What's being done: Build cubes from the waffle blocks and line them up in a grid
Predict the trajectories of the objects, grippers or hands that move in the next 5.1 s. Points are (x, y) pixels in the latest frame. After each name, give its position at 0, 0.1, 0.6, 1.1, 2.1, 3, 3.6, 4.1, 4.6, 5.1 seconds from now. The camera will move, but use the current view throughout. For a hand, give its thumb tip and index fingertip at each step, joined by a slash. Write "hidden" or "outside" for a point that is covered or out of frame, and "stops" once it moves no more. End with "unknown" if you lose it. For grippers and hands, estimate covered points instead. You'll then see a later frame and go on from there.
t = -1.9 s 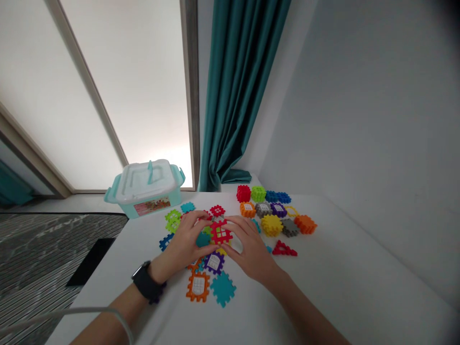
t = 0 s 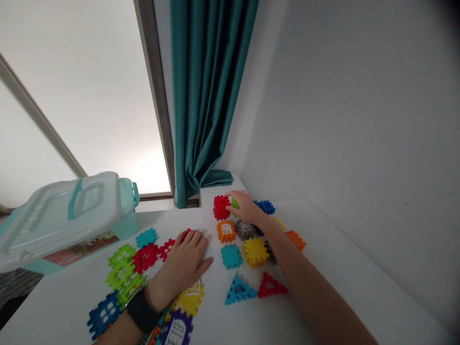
lime green window waffle tile: (121, 275) (121, 275) (121, 275) (121, 275) hidden (135, 286) (128, 304) (148, 317) (149, 312) (155, 303)
left hand: (210, 259)/(209, 246) (210, 259)/(208, 247) (209, 258)/(209, 246) (208, 257)/(208, 247) (138, 266)/(146, 257) (118, 282)/(126, 263) (120, 302)/(128, 281) (136, 328)/(142, 295) (140, 312)/(143, 290) outside/(147, 289)
right hand: (228, 207)/(223, 199) (228, 207)/(223, 199) (227, 208)/(222, 199) (227, 209)/(223, 196) (187, 255)/(184, 242) (160, 333)/(146, 318) (158, 326)/(148, 298) (160, 331)/(148, 298) (156, 334)/(153, 293) (161, 329)/(159, 292)

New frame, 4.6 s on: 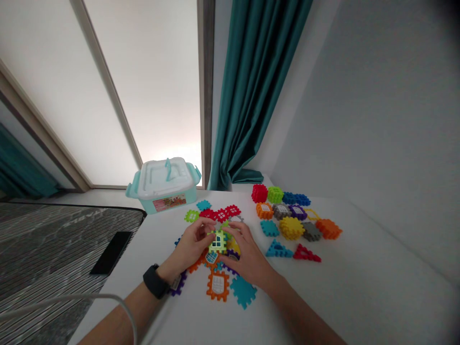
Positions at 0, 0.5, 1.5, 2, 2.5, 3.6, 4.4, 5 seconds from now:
left hand: (217, 236)/(215, 227) (219, 256)/(220, 225) (215, 245)/(214, 226) (215, 245)/(214, 226) (216, 241)/(217, 227) (212, 247)/(217, 229) (217, 243)/(219, 225) (218, 246)/(218, 228)
right hand: (222, 256)/(221, 230) (227, 252)/(226, 229) (231, 244)/(227, 230) (230, 243)/(226, 232) (234, 234)/(231, 234) (234, 243)/(224, 240) (233, 235)/(231, 237) (229, 246)/(224, 230)

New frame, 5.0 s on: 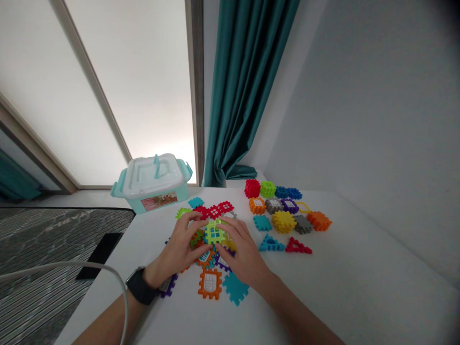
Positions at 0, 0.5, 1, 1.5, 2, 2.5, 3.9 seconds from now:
lime green window waffle tile: (215, 233) (215, 234) (221, 231) (249, 213) (272, 191) (269, 184) (268, 184)
left hand: (209, 244)/(208, 225) (209, 245)/(209, 228) (216, 243)/(215, 225) (244, 224)/(244, 209) (246, 214)/(247, 210) (243, 219)/(246, 216) (243, 220)/(245, 215)
right hand: (220, 244)/(215, 227) (219, 244)/(214, 230) (226, 242)/(221, 228) (257, 222)/(251, 210) (278, 197)/(274, 189) (276, 186)/(273, 183) (274, 189)/(271, 182)

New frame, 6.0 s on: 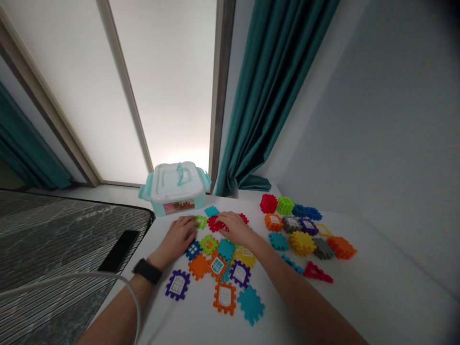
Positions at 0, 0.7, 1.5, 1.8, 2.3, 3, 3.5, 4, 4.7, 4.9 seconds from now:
red window waffle tile: (215, 223) (217, 223) (233, 247) (236, 248) (234, 250) (236, 246) (236, 244) (238, 246) (240, 252) (239, 251)
left hand: (194, 232)/(200, 227) (195, 232)/(199, 229) (231, 263)/(231, 240) (236, 259)/(233, 238) (234, 263)/(232, 239) (229, 255)/(231, 237) (229, 254)/(231, 235) (232, 253)/(234, 245) (233, 249)/(230, 259) (231, 248)/(230, 257)
right hand: (221, 231)/(215, 226) (222, 233)/(217, 221) (239, 258)/(233, 241) (241, 258)/(237, 242) (241, 262)/(236, 243) (244, 258)/(242, 236) (246, 255)/(243, 241) (251, 256)/(243, 252) (249, 246)/(246, 250) (248, 247)/(245, 250)

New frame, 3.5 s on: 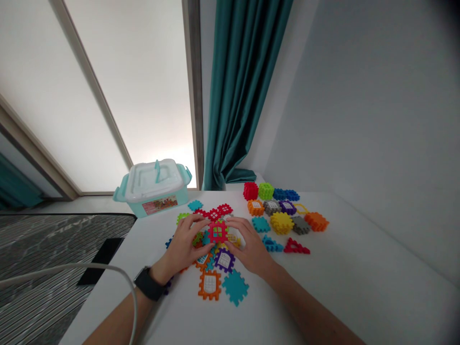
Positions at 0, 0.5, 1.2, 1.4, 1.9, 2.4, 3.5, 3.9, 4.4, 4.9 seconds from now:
red window waffle tile: (218, 232) (219, 233) (221, 238) (221, 238) (219, 233) (217, 228) (241, 216) (258, 203) (254, 185) (252, 184)
left hand: (211, 242)/(212, 224) (213, 241)/(215, 233) (213, 236)/(212, 247) (212, 236)/(212, 244) (213, 240)/(213, 237) (210, 241)/(210, 223) (234, 229)/(232, 215) (240, 230)/(242, 224) (239, 234)/(243, 228) (238, 234)/(243, 228)
right hand: (227, 241)/(223, 227) (231, 240)/(223, 237) (228, 230)/(227, 236) (228, 232)/(226, 236) (230, 238)/(224, 238) (229, 239)/(223, 235) (244, 227)/(241, 214) (260, 214)/(258, 204) (259, 192)/(258, 189) (255, 188)/(254, 185)

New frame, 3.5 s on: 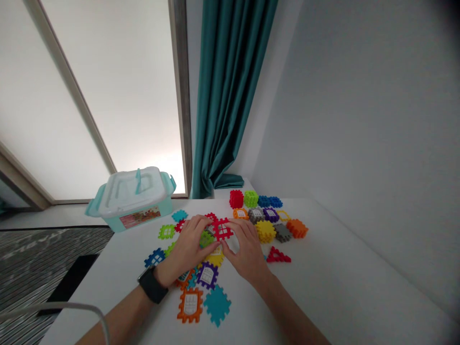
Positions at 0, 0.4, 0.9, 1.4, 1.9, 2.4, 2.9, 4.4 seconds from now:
red window waffle tile: (223, 229) (240, 214) (238, 193) stops
left hand: (217, 242)/(215, 227) (224, 241)/(226, 235) (223, 245)/(227, 239) (222, 245)/(227, 239) (222, 245)/(227, 239) (222, 245)/(227, 239) (205, 225)/(208, 222) (194, 228)/(199, 213)
right hand: (226, 239)/(223, 226) (243, 225)/(241, 215) (243, 200)/(243, 198) (240, 196)/(239, 193) (239, 197)/(239, 194) (240, 199)/(238, 196) (226, 216)/(223, 213) (212, 233)/(209, 232)

